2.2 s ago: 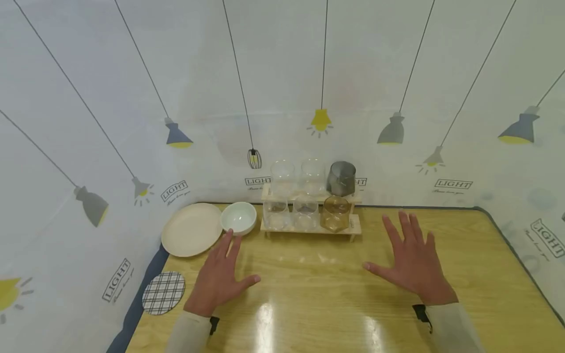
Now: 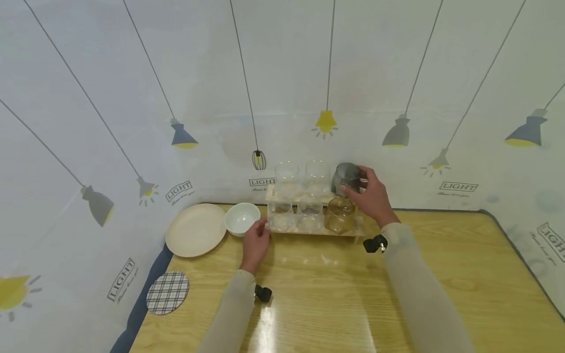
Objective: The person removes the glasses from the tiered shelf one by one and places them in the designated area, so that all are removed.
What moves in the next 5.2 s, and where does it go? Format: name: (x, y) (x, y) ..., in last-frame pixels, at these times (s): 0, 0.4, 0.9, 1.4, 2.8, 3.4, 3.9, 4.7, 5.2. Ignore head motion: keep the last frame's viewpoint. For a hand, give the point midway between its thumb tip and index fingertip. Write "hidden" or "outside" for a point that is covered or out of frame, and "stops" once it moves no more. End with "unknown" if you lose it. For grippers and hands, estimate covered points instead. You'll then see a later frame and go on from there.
smoky gray faceted glass: (345, 180) (355, 180) (373, 200) (369, 241) (339, 261) stops
right hand: (348, 176) (358, 176) (374, 197) (370, 237) (341, 247) (342, 212) (328, 179) (316, 171) (323, 166)

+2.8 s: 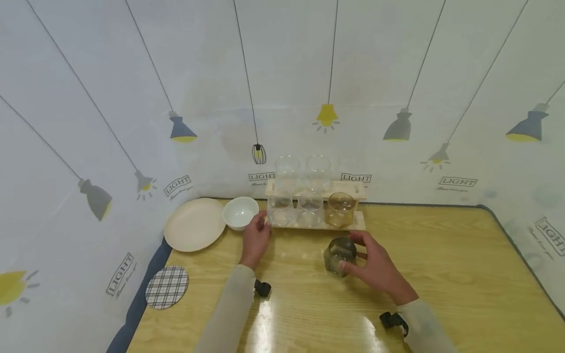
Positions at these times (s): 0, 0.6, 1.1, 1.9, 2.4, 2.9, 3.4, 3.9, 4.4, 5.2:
clear gold-rimmed glass: (318, 172) (318, 172) (318, 172) (318, 172) (326, 167) (335, 172) (350, 197) (376, 227) (385, 253) (382, 258)
right hand: (342, 243) (343, 207) (329, 174) (317, 166) (324, 162) (334, 167) (351, 191) (376, 219) (382, 242) (378, 245)

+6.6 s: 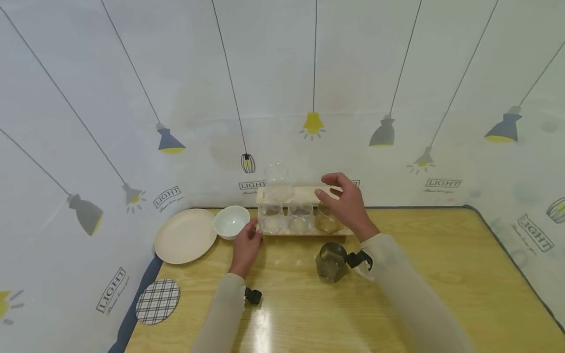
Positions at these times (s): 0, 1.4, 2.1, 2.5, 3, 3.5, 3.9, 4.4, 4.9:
clear gold-rimmed glass: (277, 181) (280, 177) (319, 194) (358, 212) (404, 236) (415, 258) stops
right hand: (318, 185) (280, 172) (319, 189) (356, 207) (401, 227) (409, 246) (407, 252) (409, 248) (402, 231)

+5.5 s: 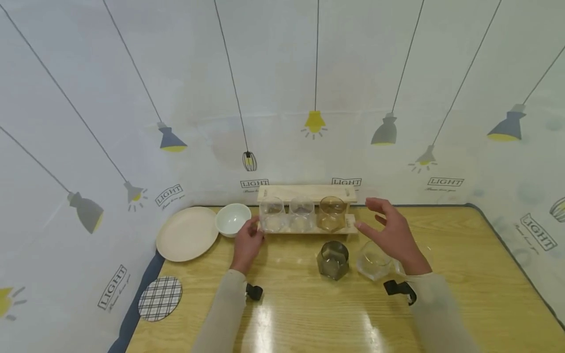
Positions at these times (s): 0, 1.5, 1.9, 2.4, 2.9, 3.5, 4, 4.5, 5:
amber faceted glass: (331, 214) (334, 213) (337, 219) (339, 241) (340, 272) (341, 299) (338, 302) stops
right hand: (358, 210) (332, 206) (335, 211) (336, 233) (339, 264) (336, 291) (335, 295) (348, 269) (335, 239)

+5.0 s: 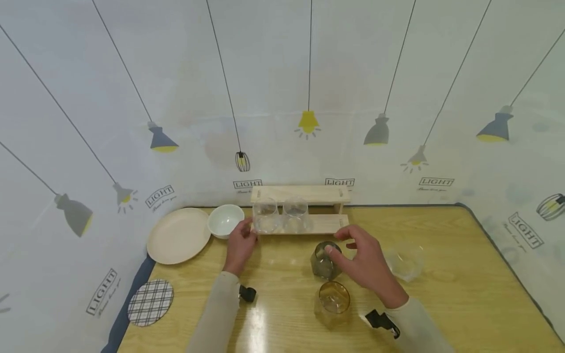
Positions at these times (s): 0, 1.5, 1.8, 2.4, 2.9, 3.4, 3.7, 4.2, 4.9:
clear faceted glass: (296, 216) (295, 215) (298, 215) (308, 217) (333, 234) (361, 260) (370, 278) (377, 299) (377, 301)
right hand: (329, 239) (294, 207) (295, 207) (306, 210) (330, 225) (356, 250) (363, 266) (369, 284) (369, 284)

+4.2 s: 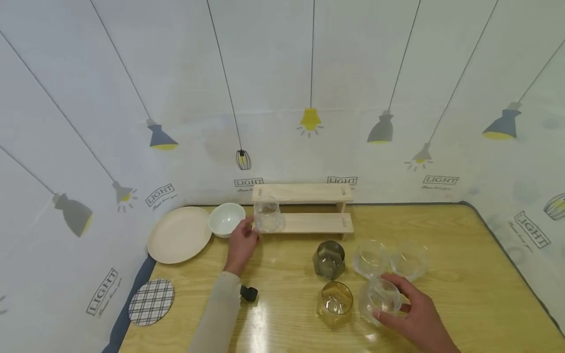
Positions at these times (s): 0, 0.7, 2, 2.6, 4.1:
right hand: (373, 284) (372, 285) (322, 216) (288, 198) (267, 205)

